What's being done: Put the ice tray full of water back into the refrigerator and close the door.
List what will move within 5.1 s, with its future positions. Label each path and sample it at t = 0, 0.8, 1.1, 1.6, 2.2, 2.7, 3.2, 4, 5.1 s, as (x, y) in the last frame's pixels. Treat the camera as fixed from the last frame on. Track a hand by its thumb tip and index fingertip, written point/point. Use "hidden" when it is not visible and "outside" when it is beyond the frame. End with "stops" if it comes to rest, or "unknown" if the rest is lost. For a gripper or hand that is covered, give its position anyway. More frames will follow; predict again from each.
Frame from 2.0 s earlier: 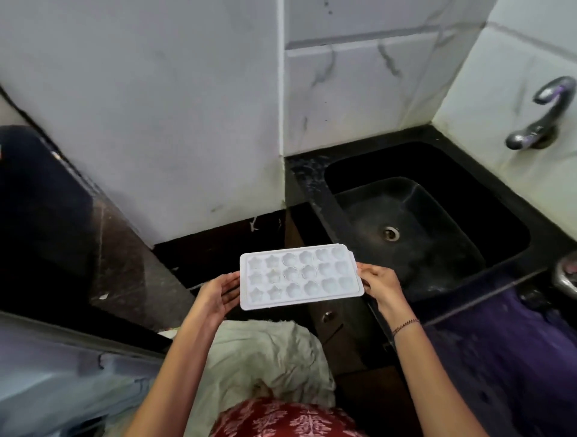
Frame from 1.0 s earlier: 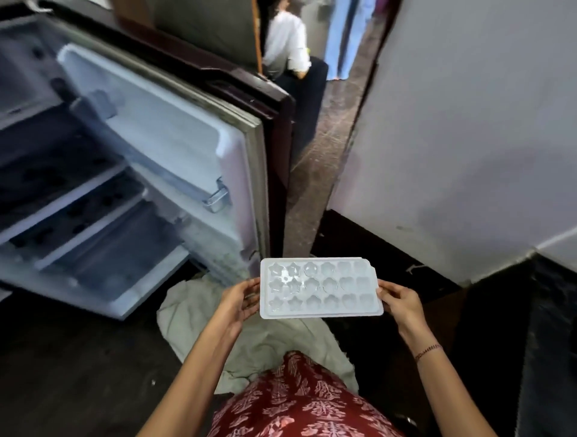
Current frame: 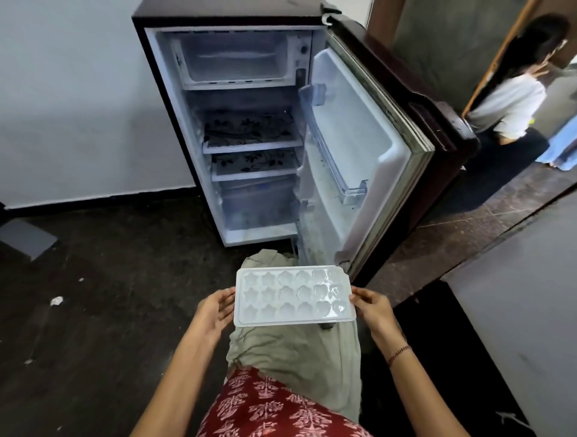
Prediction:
white plastic ice tray: (294, 296) (243, 220) (242, 192) (241, 135) (239, 80) (240, 69) (238, 62) stops
left hand: (228, 293)/(238, 291) (183, 215)/(193, 217) (187, 189)/(196, 191) (194, 134)/(200, 131) (200, 75)/(203, 69) (203, 58)/(207, 55) (225, 72)/(213, 57) (230, 75)/(220, 59) (235, 84)/(220, 77)
right hand: (350, 298)/(349, 292) (294, 224)/(296, 223) (289, 191)/(289, 191) (285, 136)/(287, 135) (279, 83)/(280, 82) (279, 74)/(278, 72) (260, 73)/(267, 62) (252, 72)/(261, 59) (246, 85)/(251, 80)

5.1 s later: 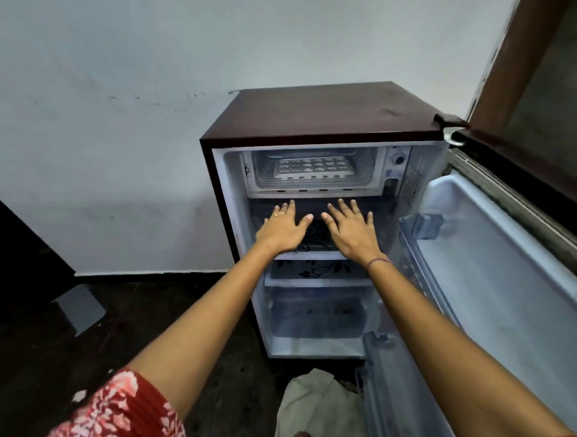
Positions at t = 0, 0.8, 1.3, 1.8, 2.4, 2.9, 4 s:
maroon refrigerator door: (487, 302) (487, 302) (476, 352) (460, 350) (435, 348) (392, 327) (339, 294)
left hand: (310, 215)/(290, 200) (354, 339)/(322, 306) outside outside outside (500, 405)/(492, 379) (232, 292)/(184, 272)
right hand: (324, 214)/(331, 203) (481, 311)/(431, 275) unknown

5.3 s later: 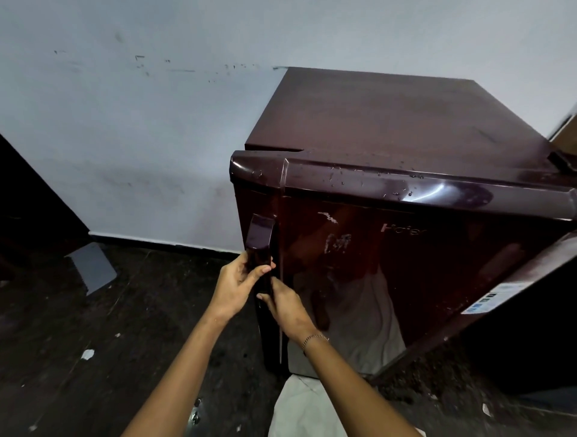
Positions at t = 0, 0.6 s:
maroon refrigerator door: (383, 275) (384, 301)
left hand: (267, 268)/(269, 256) (255, 300)/(249, 271)
right hand: (258, 292)/(262, 281) (273, 321)/(276, 300)

